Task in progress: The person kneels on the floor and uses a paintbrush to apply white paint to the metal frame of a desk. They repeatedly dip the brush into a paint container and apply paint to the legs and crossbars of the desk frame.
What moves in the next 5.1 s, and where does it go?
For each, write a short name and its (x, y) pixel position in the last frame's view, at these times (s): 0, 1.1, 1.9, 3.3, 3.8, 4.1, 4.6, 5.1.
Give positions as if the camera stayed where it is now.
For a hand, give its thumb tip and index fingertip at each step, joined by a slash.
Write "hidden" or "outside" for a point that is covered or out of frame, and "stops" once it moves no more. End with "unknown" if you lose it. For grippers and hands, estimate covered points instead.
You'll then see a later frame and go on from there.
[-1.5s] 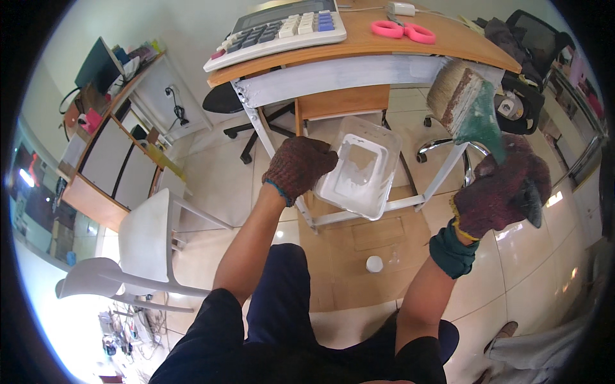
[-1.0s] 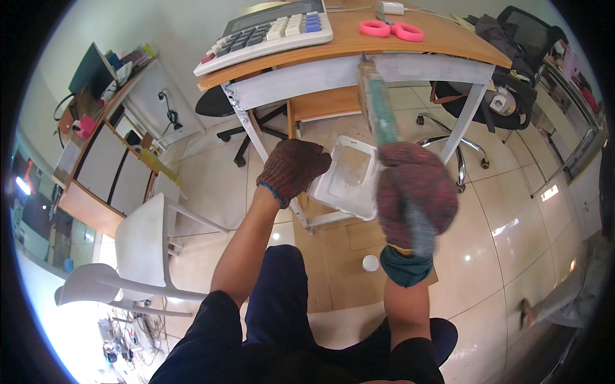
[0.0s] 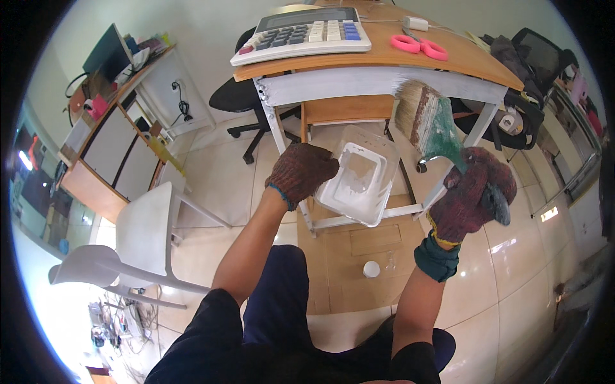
wide paintbrush with green handle: (440, 132) (397, 131) (467, 177) (399, 255) (393, 260) (391, 260) (393, 243) (391, 249)
clear plastic paint container: (357, 179) (359, 182) (367, 216) (376, 245) (380, 247) (382, 244) (367, 234) (375, 230)
left hand: (337, 166)/(326, 168) (339, 171)/(335, 170) (346, 202)/(340, 207) (362, 242)/(361, 240) (366, 250)/(366, 248) (368, 249)/(368, 246) (352, 231)/(349, 232) (361, 233)/(358, 233)
right hand: (476, 164)/(469, 166) (387, 183)/(398, 172) (537, 166)/(524, 154) (419, 213)/(425, 205) (406, 217)/(411, 215) (402, 221)/(408, 214) (413, 200)/(419, 192) (403, 202)/(410, 199)

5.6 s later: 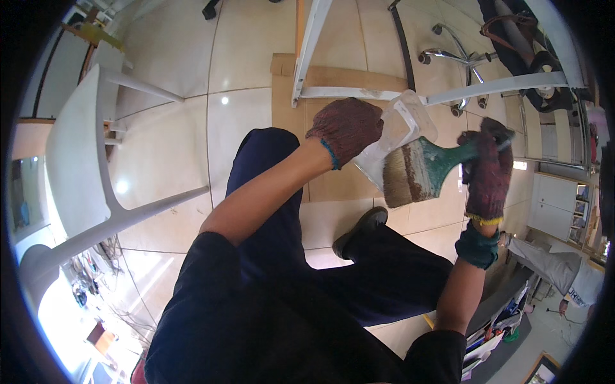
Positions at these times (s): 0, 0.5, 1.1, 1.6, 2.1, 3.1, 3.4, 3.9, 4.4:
wide paintbrush with green handle: (436, 164) (472, 174) (472, 171) (481, 174) (456, 184) (503, 184) (527, 166) (559, 97) (570, 103)
clear plastic paint container: (396, 131) (397, 134) (396, 123) (394, 123) (396, 112) (414, 107) (442, 100) (469, 79) (469, 76)
left hand: (376, 123)/(366, 125) (378, 114)/(363, 115) (375, 105)/(361, 105) (371, 104)/(358, 108) (375, 91)/(361, 94) (394, 88)/(389, 83) (421, 68)/(427, 65) (467, 44)/(439, 34) (465, 42)/(440, 29)
right hand: (484, 130)/(480, 123) (521, 160)/(512, 152) (509, 164)/(507, 154) (534, 164)/(526, 157) (502, 188)/(506, 163) (536, 210)/(539, 202) (556, 201)/(555, 193) (579, 150)/(577, 139) (577, 147)/(579, 138)

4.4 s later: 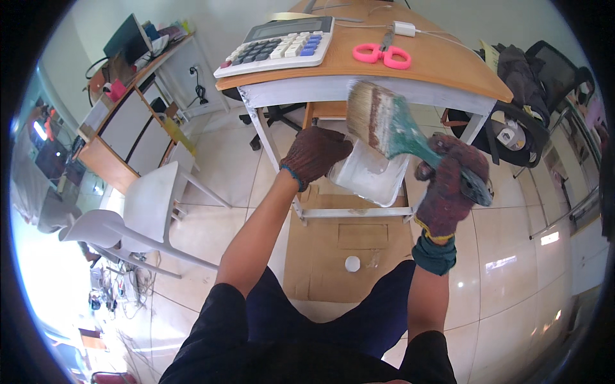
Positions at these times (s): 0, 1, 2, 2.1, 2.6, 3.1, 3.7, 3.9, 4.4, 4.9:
wide paintbrush with green handle: (404, 132) (462, 136) (461, 142) (489, 150) (445, 136) (482, 150) (442, 139) (469, 150) (471, 149) (498, 150)
clear plastic paint container: (371, 171) (383, 163) (392, 167) (394, 169) (394, 166) (410, 172) (389, 172) (402, 173) (404, 175) (407, 177)
left hand: (350, 149)/(342, 147) (365, 148)/(354, 151) (370, 157)/(362, 159) (375, 158)/(365, 159) (392, 154)/(381, 159) (395, 157)/(384, 162) (388, 160)/(377, 162) (385, 159)/(377, 162) (385, 164)/(382, 164) (390, 164)/(383, 163)
right hand: (446, 160)/(456, 150) (501, 163)/(505, 159) (496, 165)/(494, 162) (518, 177)/(519, 175) (420, 173)/(435, 165) (496, 181)/(501, 172) (424, 177)/(435, 167) (450, 186)/(463, 180) (451, 185)/(468, 181) (470, 178)/(486, 180)

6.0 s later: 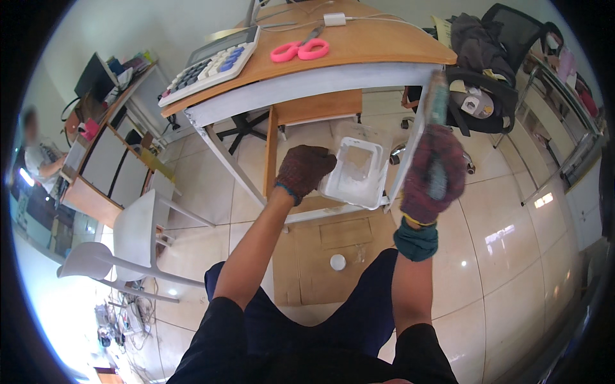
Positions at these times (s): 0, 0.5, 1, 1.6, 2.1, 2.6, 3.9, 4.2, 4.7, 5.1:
wide paintbrush with green handle: (437, 108) (385, 114) (417, 100) (435, 109) (354, 107) (413, 163) (361, 233) (365, 239) (363, 244) (362, 236)
clear plastic paint container: (357, 168) (356, 171) (353, 171) (348, 174) (334, 182) (325, 189) (298, 219) (299, 221) (301, 220) (306, 219)
left hand: (337, 160)/(330, 160) (334, 162)/(326, 167) (334, 162)/(325, 164) (329, 168)/(321, 166) (320, 173)/(314, 176) (303, 186)/(299, 186) (280, 212)/(278, 212) (280, 213)/(279, 214) (283, 209)/(282, 213) (290, 209)/(289, 212)
right hand: (424, 147)/(432, 142) (405, 153)/(412, 144) (395, 140)/(407, 128) (467, 129)/(469, 128) (351, 153)/(355, 136) (468, 180)/(466, 179) (364, 220)/(366, 213) (377, 223)/(382, 217) (364, 226)/(368, 223) (373, 222)/(377, 218)

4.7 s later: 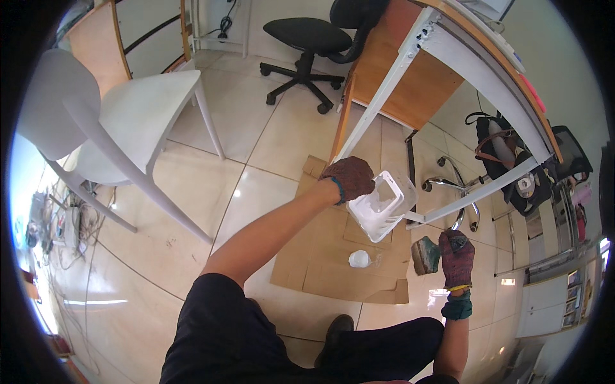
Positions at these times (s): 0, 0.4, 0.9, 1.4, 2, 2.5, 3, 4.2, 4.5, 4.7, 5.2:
wide paintbrush with green handle: (432, 253) (434, 245) (478, 147) (473, 106) (477, 91) (476, 99) (475, 107) (479, 146) (431, 220) (402, 225) (404, 235)
clear plastic paint container: (382, 204) (384, 205) (376, 198) (381, 201) (381, 200) (381, 202) (382, 202) (385, 205) (368, 220) (360, 227) (376, 234)
left hand: (370, 184)/(358, 185) (373, 186)/(363, 188) (363, 176)/(353, 178) (366, 182)/(360, 180) (368, 181)/(359, 182) (371, 182)/(360, 182) (371, 182)/(361, 182) (373, 184)/(363, 185) (363, 195)/(354, 195) (362, 206)/(354, 204) (379, 219)/(370, 216)
right hand: (443, 237)/(444, 235) (455, 237)/(455, 235) (530, 170)/(524, 155) (515, 121)/(518, 106) (512, 120)/(522, 102) (507, 129)/(516, 114) (499, 141)/(511, 126) (526, 146)/(527, 139) (468, 189)/(467, 187) (426, 195)/(427, 196) (424, 213)/(419, 202)

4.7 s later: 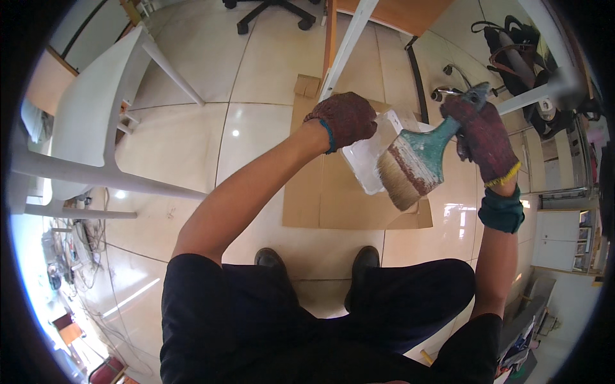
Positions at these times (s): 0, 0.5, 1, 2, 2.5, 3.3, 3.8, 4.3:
wide paintbrush with green handle: (429, 149) (427, 158) (422, 158) (459, 152) (460, 153) (467, 150) (469, 148) (470, 146)
clear plastic paint container: (373, 151) (393, 157) (395, 158) (398, 133) (405, 130) (399, 135) (398, 140) (393, 139)
left hand: (372, 125)/(361, 124) (394, 139)/(382, 135) (394, 143)/(387, 142) (382, 114)/(369, 118) (386, 119)/(378, 119) (381, 119)/(372, 120) (376, 123)/(371, 121) (374, 121)/(367, 120)
right hand: (457, 110)/(454, 111) (450, 131)/(441, 117) (442, 130)/(429, 117) (488, 126)/(478, 124) (488, 124)/(480, 121) (495, 129)/(487, 121) (500, 125)/(491, 121) (505, 128)/(498, 129)

